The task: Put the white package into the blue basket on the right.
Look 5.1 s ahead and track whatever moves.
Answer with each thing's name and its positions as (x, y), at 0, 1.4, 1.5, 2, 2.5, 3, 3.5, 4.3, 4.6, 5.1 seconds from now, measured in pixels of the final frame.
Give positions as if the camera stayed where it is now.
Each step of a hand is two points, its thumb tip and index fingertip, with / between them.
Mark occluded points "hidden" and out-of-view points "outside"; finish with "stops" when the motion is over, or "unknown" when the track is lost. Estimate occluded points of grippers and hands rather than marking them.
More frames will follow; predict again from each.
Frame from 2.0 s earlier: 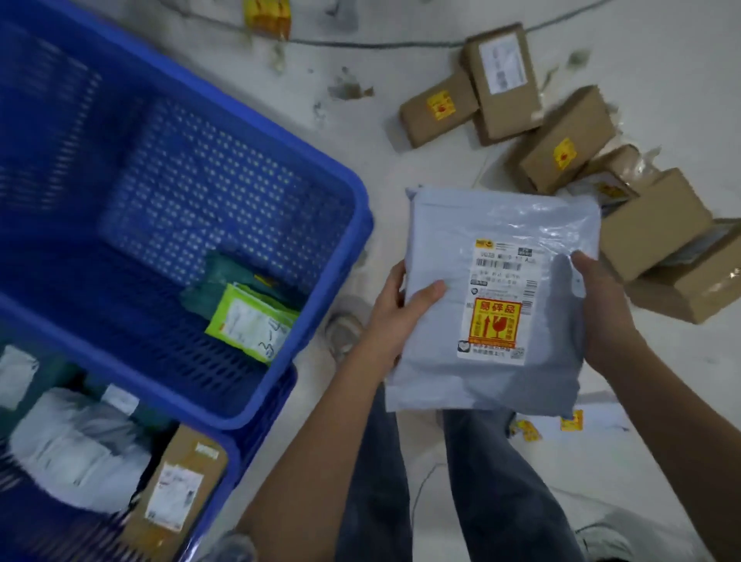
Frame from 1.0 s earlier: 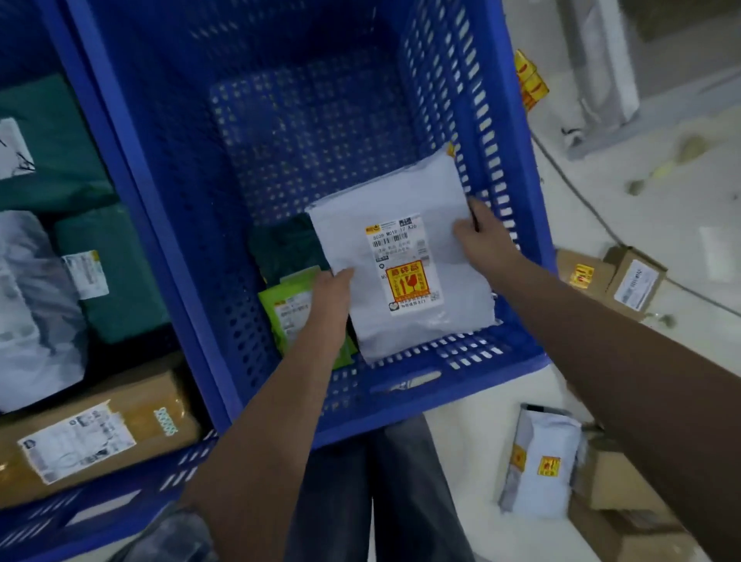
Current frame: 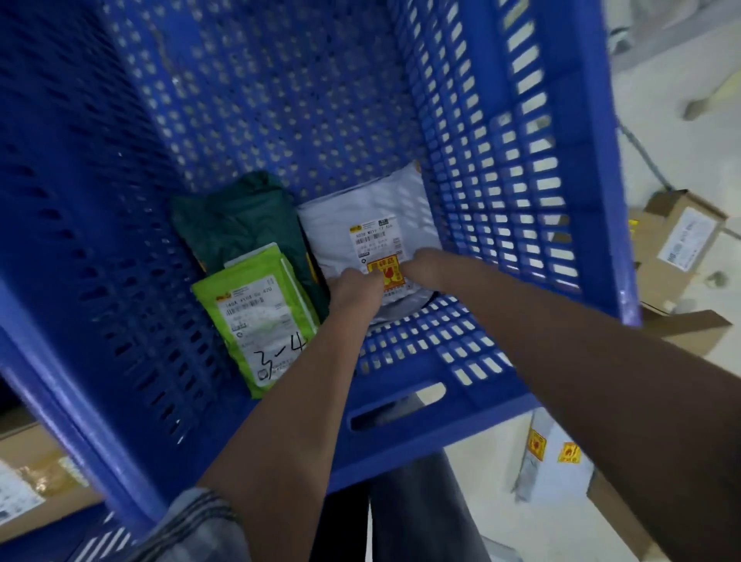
square white mailer package: (370, 241) (395, 251) stops
long narrow white package: outside outside outside outside outside outside outside outside (688, 557) (440, 484)
left hand: (367, 272)/(359, 279) (541, 546)/(553, 497) outside/(500, 516) outside outside/(470, 536) outside outside outside (720, 527)/(701, 500) (406, 484)/(407, 453)
right hand: (403, 267)/(403, 270) outside outside outside outside outside outside outside outside (510, 546)/(480, 519)

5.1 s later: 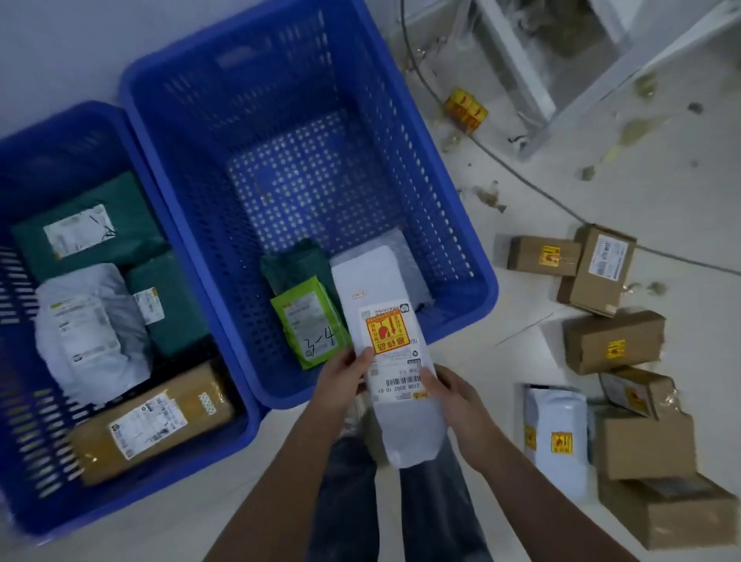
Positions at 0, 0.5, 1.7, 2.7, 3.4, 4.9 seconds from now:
long narrow white package: (389, 351) (366, 249) (409, 247) stops
wide white padded package: (557, 440) (557, 440) (557, 440) (557, 440) (557, 440) (711, 504)
left hand: (373, 351)/(377, 346) (356, 260)/(359, 257) (411, 281)/(396, 292) (580, 360)/(572, 339) (588, 426)/(574, 400) (681, 494)/(700, 475)
right hand: (418, 370)/(410, 369) (402, 257)/(399, 249) (431, 301)/(428, 290) outside (591, 554)/(582, 550) outside/(724, 541)

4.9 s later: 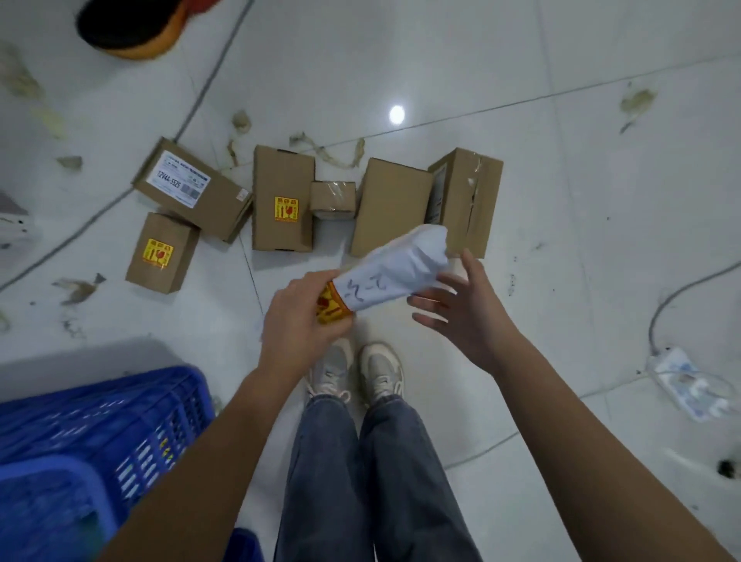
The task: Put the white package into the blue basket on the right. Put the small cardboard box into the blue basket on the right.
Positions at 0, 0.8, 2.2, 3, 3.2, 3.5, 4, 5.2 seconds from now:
wide white padded package: (380, 273) (210, 365) (108, 495) stops
small cardboard box with handwritten label: (162, 253) (162, 253) (162, 253) (162, 253) (162, 253) (162, 253) (162, 253) (138, 262)
left hand: (353, 313)/(342, 279) (186, 401)/(188, 390) (131, 494)/(133, 502) (96, 542)/(96, 543) outside/(64, 557) outside (132, 323)/(141, 327) (82, 273)/(115, 292)
right hand: (453, 254)/(424, 268) (229, 370)/(244, 348) (134, 467)/(97, 460) (58, 510)/(39, 539) outside (158, 326)/(166, 334) (248, 292)/(246, 299) (128, 218)/(166, 216)

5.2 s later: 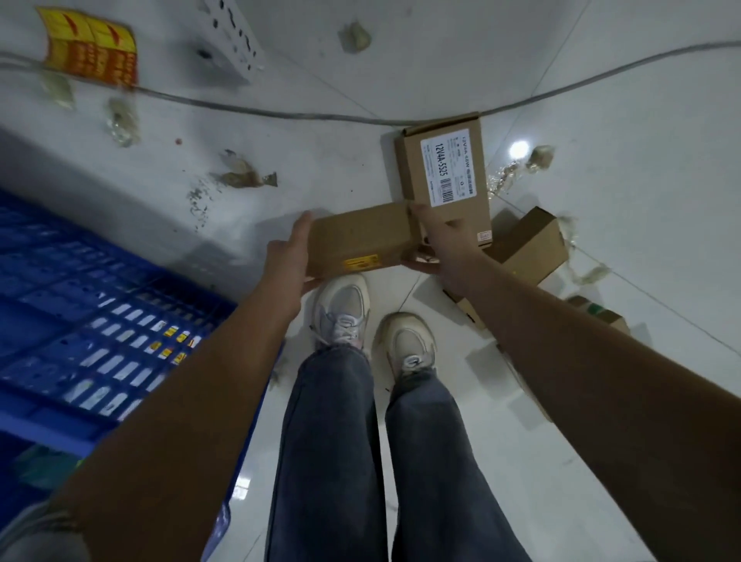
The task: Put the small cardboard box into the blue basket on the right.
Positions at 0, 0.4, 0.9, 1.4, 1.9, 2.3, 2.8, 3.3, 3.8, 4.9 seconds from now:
small cardboard box with handwritten label: (361, 240) (353, 307) (304, 376) outside outside outside outside (77, 561) stops
left hand: (307, 212)/(300, 235) (282, 257)/(290, 250) (268, 413)/(234, 343) outside outside outside outside/(39, 559) outside (91, 533)/(105, 513) (469, 149)/(449, 172)
right hand: (408, 204)/(423, 215) (381, 276)/(376, 286) (329, 392)/(328, 348) outside outside/(25, 553) (22, 561)/(47, 542) outside/(100, 534) (81, 553)/outside (387, 472)/(368, 505) (540, 202)/(537, 208)

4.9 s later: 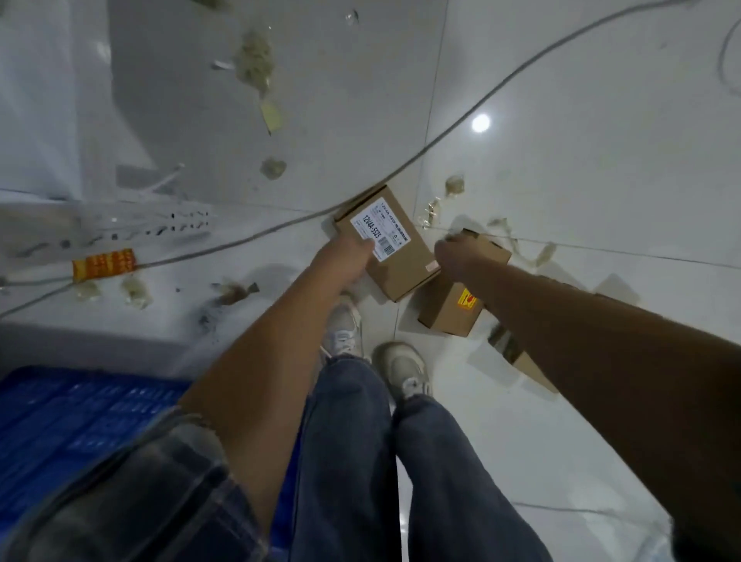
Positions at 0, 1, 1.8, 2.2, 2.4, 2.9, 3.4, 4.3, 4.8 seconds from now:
flat cardboard adapter box with white label: (388, 243) (401, 220) (291, 346) (221, 486) outside outside outside (132, 505) (133, 509)
left hand: (372, 239)/(369, 252) (372, 231)/(357, 225) (228, 423)/(237, 402) outside/(179, 544) outside outside outside (160, 535)/(140, 549) outside
right hand: (443, 249)/(439, 259) (407, 255)/(429, 229) (327, 401)/(308, 313) (242, 523)/(230, 472) outside outside outside (159, 469)/(144, 447) (157, 519)/(154, 521)

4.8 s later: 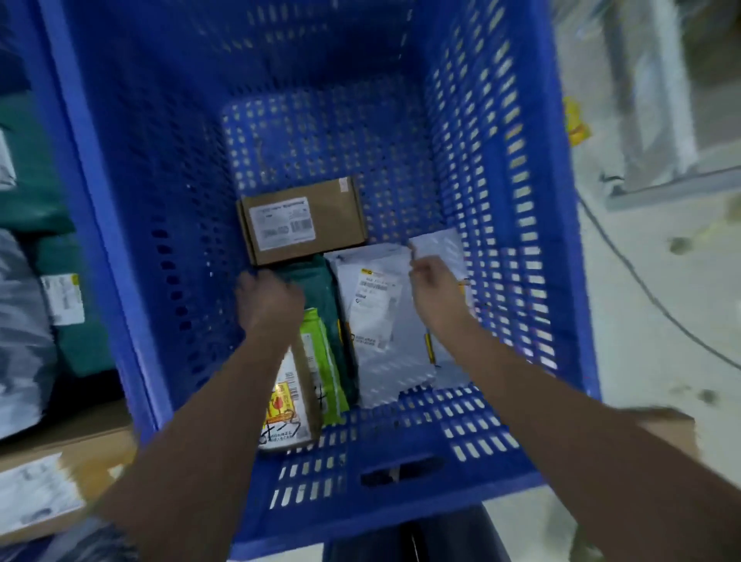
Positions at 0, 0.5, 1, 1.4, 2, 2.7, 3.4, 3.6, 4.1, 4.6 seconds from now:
flat cardboard adapter box with fragile stickers: (662, 431) (662, 431) (662, 431) (662, 431) (673, 457) outside outside outside outside (508, 334)
left hand: (282, 281)/(267, 282) (402, 351)/(393, 339) outside (679, 437)/(667, 414) (636, 434)/(618, 401) (717, 473)/(672, 422) outside outside (708, 414)/(655, 377) (409, 297)/(392, 272)
right hand: (415, 270)/(407, 266) (700, 454)/(704, 439) (638, 551)/(625, 549) outside (622, 468)/(614, 475) (691, 495)/(702, 504) outside outside outside (606, 375)/(579, 344)

